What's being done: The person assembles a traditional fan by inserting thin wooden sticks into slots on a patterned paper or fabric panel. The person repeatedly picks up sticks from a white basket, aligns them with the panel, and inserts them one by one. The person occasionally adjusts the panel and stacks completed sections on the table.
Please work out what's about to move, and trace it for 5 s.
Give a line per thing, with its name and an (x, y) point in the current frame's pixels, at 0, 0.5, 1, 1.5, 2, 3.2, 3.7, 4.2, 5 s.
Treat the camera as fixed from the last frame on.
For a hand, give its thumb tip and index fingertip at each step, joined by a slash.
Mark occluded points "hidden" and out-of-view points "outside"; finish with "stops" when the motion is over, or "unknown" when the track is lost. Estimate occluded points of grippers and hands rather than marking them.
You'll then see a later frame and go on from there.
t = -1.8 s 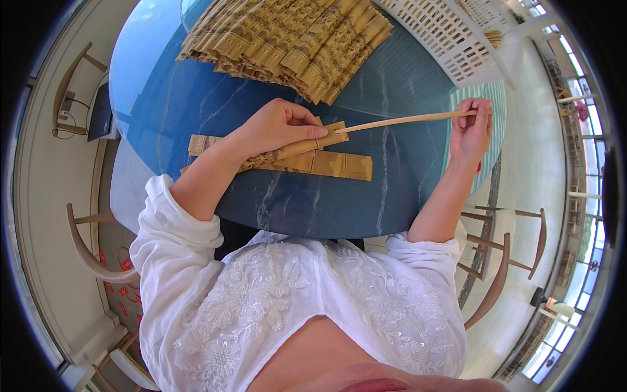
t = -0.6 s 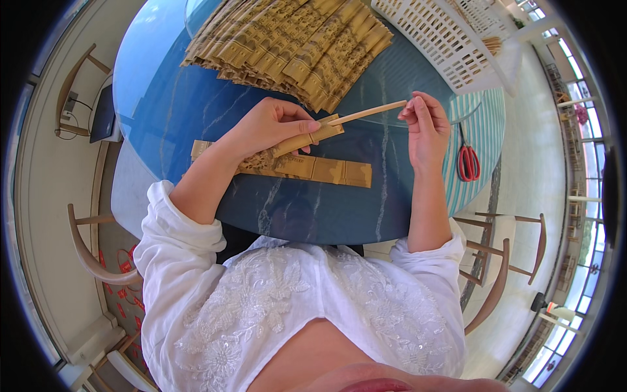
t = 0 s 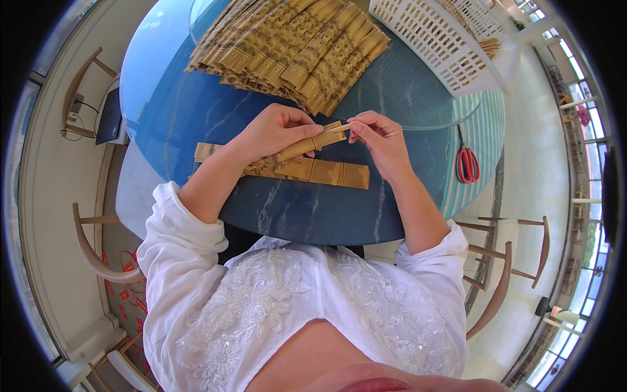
folded gold patterned fan panel: (274, 157) (280, 159) (309, 114) (286, 55) (306, 39) stops
folded gold patterned fan panel: hidden hidden (258, 150) (258, 150) (258, 150) (253, 152) (279, 140) (271, 162) (271, 168)
left hand: (320, 128)/(319, 138) (323, 138)/(321, 138) (225, 125)/(229, 124) (211, 90)/(216, 94) (277, 85)/(266, 69) (282, 147)/(280, 134) (300, 131)/(301, 129) (307, 177)/(309, 146) (296, 182)/(309, 153)
right hand: (354, 123)/(349, 120) (354, 131)/(343, 134) (402, 106)/(390, 104) (410, 96)/(393, 90) (393, 100)/(377, 97) (420, 94)/(403, 85) (445, 15)/(445, 12) (412, 11)/(412, 16) (426, 20)/(427, 24)

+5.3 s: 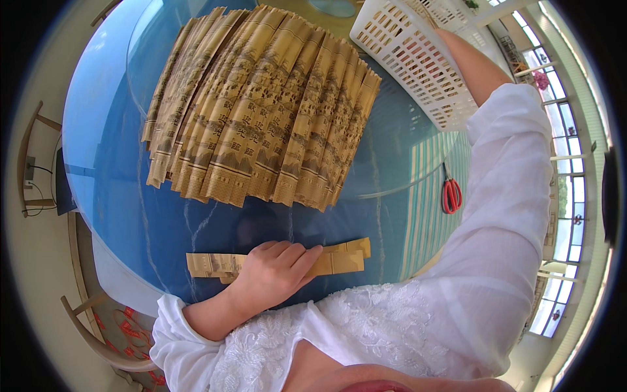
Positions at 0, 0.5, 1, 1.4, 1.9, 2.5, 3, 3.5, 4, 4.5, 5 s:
folded gold patterned fan panel: (276, 265) (273, 264) (275, 260) (278, 256) (284, 255) (285, 255) (284, 254) (284, 252) (284, 249) (278, 250) (275, 249)
bunch of thin wooden sticks: hidden hidden hidden (471, 38) (435, 190) (418, 187) (408, 152) (410, 172) stops
thin wooden stick: hidden hidden hidden hidden hidden hidden hidden (409, 137) (448, 193) (417, 236) (404, 236)
left hand: (307, 276)/(320, 249) (305, 278)/(319, 251) (304, 270)/(316, 246) (305, 262)/(317, 242) (325, 263)/(325, 241) (325, 264)/(324, 241) (324, 264)/(326, 242) (324, 260)/(325, 240) (326, 258)/(325, 238) (320, 263)/(322, 240) (333, 261)/(338, 251)
right hand: (412, 38)/(410, 41) (415, 35)/(414, 38) (422, 31)/(421, 32) (470, 42)/(466, 42) (437, 235)/(445, 206) (420, 221)/(425, 195) (405, 176)/(413, 155) (417, 170)/(416, 156) (471, 229)/(469, 222) (471, 238)/(462, 236) (459, 234)/(449, 233)

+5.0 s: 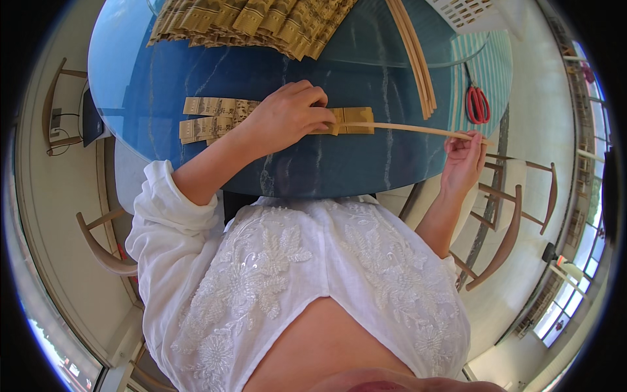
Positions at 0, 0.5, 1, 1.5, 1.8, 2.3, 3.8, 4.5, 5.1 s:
folded gold patterned fan panel: (263, 113) (261, 114) (257, 118) (261, 113) (255, 124) (254, 121) (258, 80) (268, 78) (273, 78)
thin wooden stick: (415, 128) (411, 129) (405, 121) (389, 114) (382, 117) (360, 117) (384, 101) (385, 97) hidden
left hand: (324, 130)/(330, 119) (326, 126)/(327, 119) (319, 113)/(319, 108) (302, 96)/(302, 89) (305, 106)/(301, 104) (306, 104)/(303, 101) (296, 82)/(292, 88) (304, 82)/(299, 92) (300, 87)/(300, 97)
right hand: (481, 137)/(469, 134) (476, 136)/(465, 133) (466, 130)/(456, 126) (431, 119)/(422, 114) (424, 118)/(414, 115) (377, 116)/(364, 114) (407, 104)/(397, 104) (411, 97)/(396, 97) (370, 112)/(350, 101)

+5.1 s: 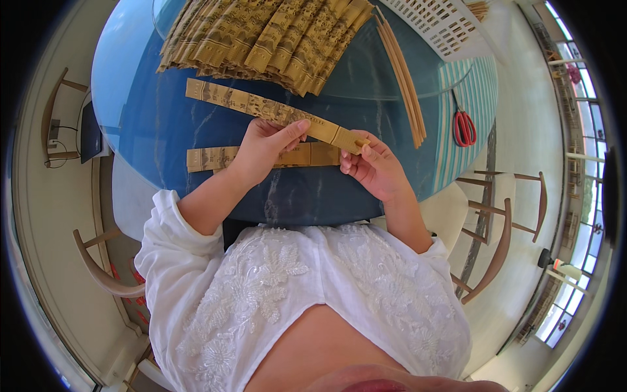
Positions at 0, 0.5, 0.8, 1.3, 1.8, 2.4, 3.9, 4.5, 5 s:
folded gold patterned fan panel: (278, 113) (273, 117) (264, 107) (266, 103) (266, 104) (274, 108) (277, 117) (278, 122) (341, 140)
thin wooden stick: hidden hidden hidden (414, 75) (431, 120) (403, 124) (363, 133) hidden hidden
left hand: (304, 122)/(303, 131) (302, 123)/(302, 127) (285, 106)/(290, 112) (283, 104)/(290, 108) (283, 102)/(291, 107) (287, 107)/(296, 112) (300, 120)/(307, 125) (304, 125)/(305, 134) (252, 144)/(259, 143)
right hand: (367, 145)/(348, 134) (361, 142)/(351, 136) (429, 122)/(436, 117) (442, 123)/(441, 117) (500, 161)/(492, 152) (462, 141)/(454, 135) (370, 134)/(358, 128) (369, 131)/(362, 131) (437, 137)/(427, 137)

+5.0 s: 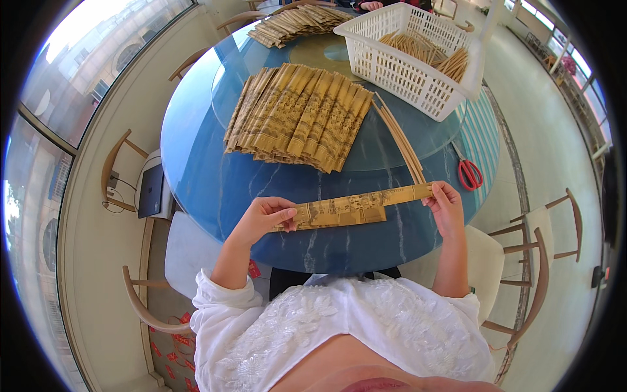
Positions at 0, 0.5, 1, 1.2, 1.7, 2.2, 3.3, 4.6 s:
folded gold patterned fan panel: (359, 202) (240, 103) (244, 100) (242, 105) hidden hidden hidden hidden
folded gold patterned fan panel: (328, 219) (328, 219) (328, 219) (328, 219) (328, 219) (310, 217) (314, 216) (308, 215)
left hand: (294, 209)/(299, 209) (215, 167)/(220, 162) (227, 131)/(232, 135) (232, 132)/(232, 140) (302, 219)/(301, 203) (302, 220)/(297, 210) (308, 215)/(304, 206) (349, 210)/(353, 200)
right hand: (436, 185)/(428, 187) (438, 171)/(430, 168) (438, 174)/(436, 170) (438, 175)/(436, 170) (447, 172)/(445, 166) (429, 176)/(431, 169) (421, 179)/(426, 170) (481, 196)/(469, 199)

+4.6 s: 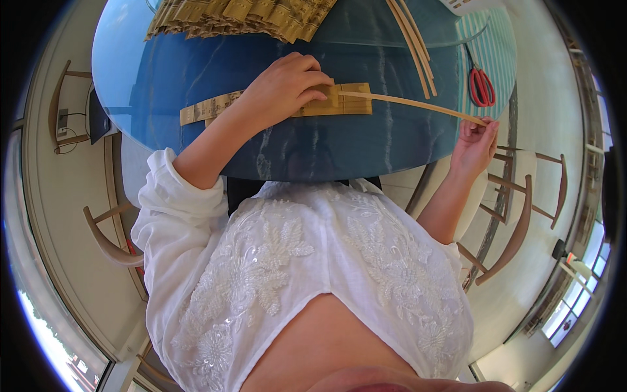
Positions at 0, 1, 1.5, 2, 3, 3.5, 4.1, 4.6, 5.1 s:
thin wooden stick: (415, 103) (405, 102) (403, 100) (401, 101) (400, 107) (397, 102) (402, 105) (373, 100) (369, 100)
left hand: (321, 95)/(327, 82) (322, 97)/(319, 91) (320, 95)/(316, 89) (316, 96)/(313, 89) (318, 111)/(324, 102) (315, 101)/(317, 96) (317, 103)/(317, 97) (322, 91)/(327, 78) (318, 96)/(313, 93)
right hand: (499, 124)/(483, 119) (488, 114)/(474, 111) (485, 109)/(470, 107) (486, 108)/(471, 108) (483, 103)/(467, 105) (480, 103)/(465, 106) (485, 109)/(470, 108) (432, 98)/(416, 98) (407, 97)/(390, 97)

